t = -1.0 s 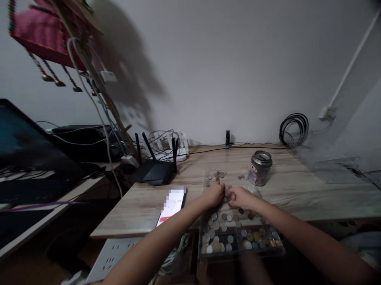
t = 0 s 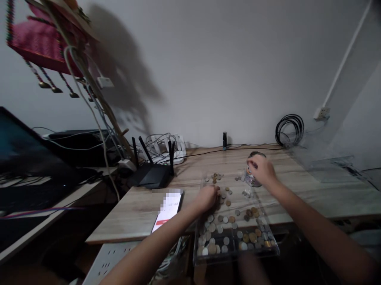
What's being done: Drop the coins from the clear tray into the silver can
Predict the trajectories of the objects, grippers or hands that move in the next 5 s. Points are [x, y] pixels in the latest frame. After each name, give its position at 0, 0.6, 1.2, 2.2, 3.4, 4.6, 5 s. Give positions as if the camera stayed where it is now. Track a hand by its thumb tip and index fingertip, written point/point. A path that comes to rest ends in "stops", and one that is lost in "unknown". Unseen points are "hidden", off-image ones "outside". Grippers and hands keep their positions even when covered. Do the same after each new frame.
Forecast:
handful of coins: hidden hidden hidden hidden [236, 204] [237, 192] [236, 189]
left hand: [215, 193]/[219, 193] [205, 207]/[211, 201] [222, 217]/[225, 210] [244, 245]/[258, 242] [237, 193]/[241, 194] [239, 186]/[241, 183] [236, 183]/[242, 183]
right hand: [247, 167]/[245, 167] [212, 229]/[204, 222] [236, 244]/[227, 246] [269, 241]/[263, 240] [237, 190]/[238, 196] [236, 191]/[235, 191] [251, 162]/[250, 165]

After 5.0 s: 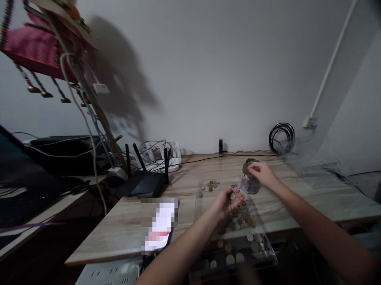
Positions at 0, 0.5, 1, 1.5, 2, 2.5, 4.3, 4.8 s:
small coin: [248, 169] [253, 161] [253, 162] hidden hidden hidden hidden hidden
left hand: [233, 190]/[238, 190] [236, 194]/[240, 193] [235, 195]/[239, 194] [232, 186]/[239, 190] [221, 202]/[223, 196] unknown
right hand: [247, 169]/[246, 172] [253, 162]/[254, 162] [256, 162]/[252, 161] [243, 175]/[244, 178] [238, 170]/[238, 169] [247, 223]/[245, 218] [253, 170]/[253, 169] [254, 166]/[255, 166]

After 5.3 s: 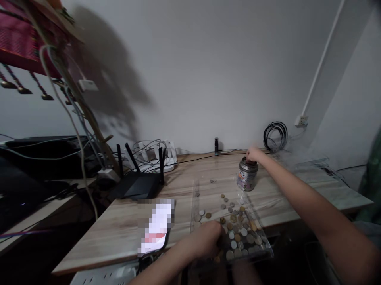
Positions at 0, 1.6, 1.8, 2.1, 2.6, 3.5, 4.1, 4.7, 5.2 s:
small coin: hidden hidden hidden hidden hidden [240, 185] [248, 158] hidden hidden
left hand: [215, 251]/[220, 252] [217, 220]/[222, 213] [218, 246]/[222, 227] [210, 256]/[213, 241] [204, 255]/[211, 242] [231, 207]/[235, 202] [231, 207]/[235, 201] [215, 196]/[227, 195] [234, 225]/[237, 218]
right hand: [248, 162]/[248, 162] [246, 165]/[247, 164] [247, 241]/[235, 225] [259, 242]/[250, 233] unknown

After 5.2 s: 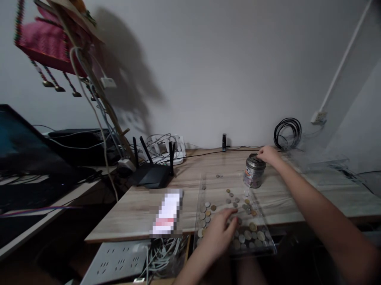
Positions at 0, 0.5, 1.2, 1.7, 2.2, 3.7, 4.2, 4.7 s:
left hand: [237, 218]/[240, 212] [235, 235]/[234, 231] [235, 235]/[234, 233] [235, 236]/[235, 232] [235, 237]/[235, 234] [233, 236]/[233, 232] stops
right hand: [259, 156]/[260, 156] [229, 195]/[228, 189] [265, 237]/[258, 238] [265, 232]/[262, 239] [253, 229]/[250, 231] unknown

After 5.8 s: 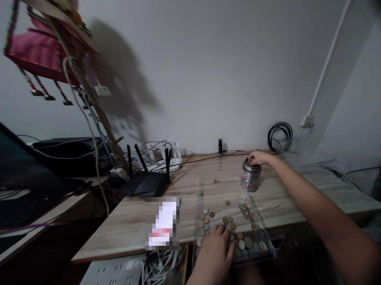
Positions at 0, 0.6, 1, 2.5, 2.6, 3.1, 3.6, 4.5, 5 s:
left hand: [233, 241]/[233, 237] [232, 243]/[235, 242] [199, 212]/[201, 211] [203, 216]/[205, 216] [203, 217]/[205, 216] [204, 222]/[208, 220] [217, 203]/[219, 198] [233, 240]/[234, 231] [229, 236]/[232, 229]
right hand: [252, 165]/[249, 164] [225, 187]/[223, 186] [202, 208]/[200, 204] [213, 222]/[209, 217] [212, 223]/[208, 217] [252, 160]/[250, 160] [231, 186]/[228, 184] [245, 175]/[243, 175] unknown

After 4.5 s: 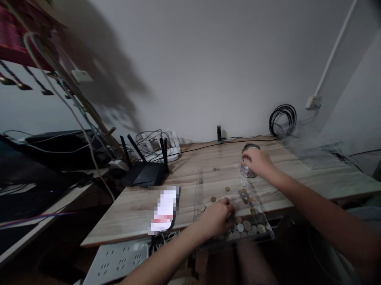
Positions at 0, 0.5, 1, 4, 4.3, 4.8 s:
small coin: hidden hidden [247, 172] [251, 147] stops
left hand: [231, 224]/[232, 215] [227, 221]/[230, 214] [222, 220]/[227, 216] unknown

